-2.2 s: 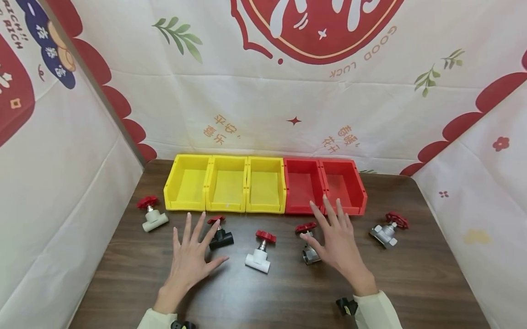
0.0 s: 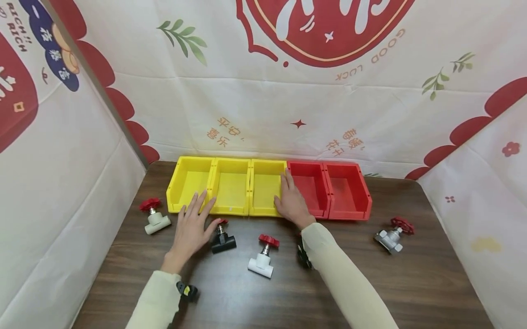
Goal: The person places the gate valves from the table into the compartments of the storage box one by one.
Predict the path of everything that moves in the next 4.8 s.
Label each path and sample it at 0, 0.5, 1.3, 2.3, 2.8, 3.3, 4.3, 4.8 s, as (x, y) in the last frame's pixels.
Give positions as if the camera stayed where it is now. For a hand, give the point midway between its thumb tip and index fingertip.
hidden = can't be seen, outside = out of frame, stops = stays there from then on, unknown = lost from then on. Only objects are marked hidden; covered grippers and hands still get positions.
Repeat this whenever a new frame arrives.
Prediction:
left hand: (226, 209) (228, 191) (233, 185) (230, 191) (213, 227) (212, 236) (229, 246) (202, 243)

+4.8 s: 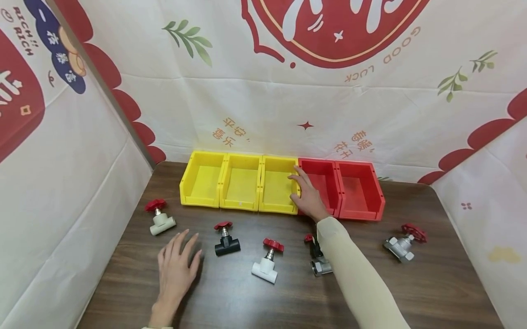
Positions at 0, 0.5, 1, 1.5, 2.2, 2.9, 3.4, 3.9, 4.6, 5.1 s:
beige gate valve with red handwheel: (160, 218) (160, 218) (160, 218) (160, 218) (160, 218) (160, 216) (159, 215) (158, 216) (168, 208) (183, 198)
left hand: (207, 243) (194, 239) (188, 231) (187, 225) (180, 225) (181, 226) (180, 226) (178, 226) (186, 217) (200, 208)

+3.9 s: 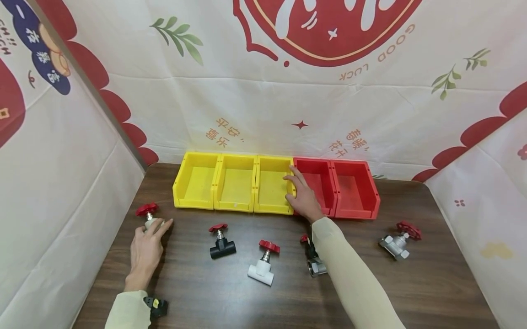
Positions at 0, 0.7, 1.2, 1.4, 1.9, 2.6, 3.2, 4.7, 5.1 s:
beige gate valve with red handwheel: (151, 220) (160, 211) (176, 201) (182, 196) (190, 189) (197, 178) stops
left hand: (172, 229) (179, 220) (194, 210) (199, 207) (207, 200) (213, 189) (211, 189) (215, 186) (215, 185)

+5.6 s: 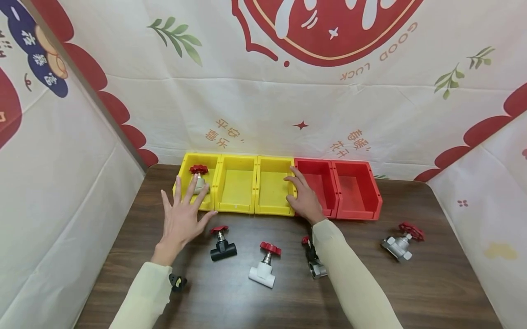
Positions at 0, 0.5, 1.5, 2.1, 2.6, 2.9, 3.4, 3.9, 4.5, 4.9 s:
left hand: (220, 198) (223, 215) (240, 242) (245, 249) (245, 247) (244, 245) (244, 245) (242, 246) (241, 247) (241, 240)

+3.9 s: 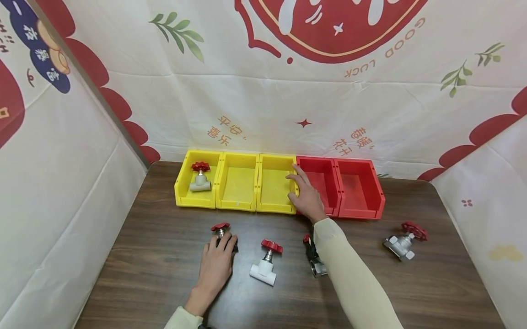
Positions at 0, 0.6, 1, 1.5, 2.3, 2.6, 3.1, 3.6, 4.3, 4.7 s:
black gate valve with red handwheel: (223, 240) (223, 239) (224, 232) (225, 215) (229, 188) (234, 182) stops
left hand: (243, 244) (242, 245) (243, 238) (243, 222) (245, 197) (251, 189) stops

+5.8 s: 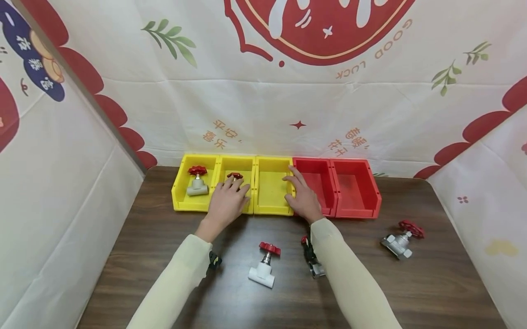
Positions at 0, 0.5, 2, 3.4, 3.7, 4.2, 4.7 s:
left hand: (258, 192) (270, 208) (285, 283) (281, 278) stops

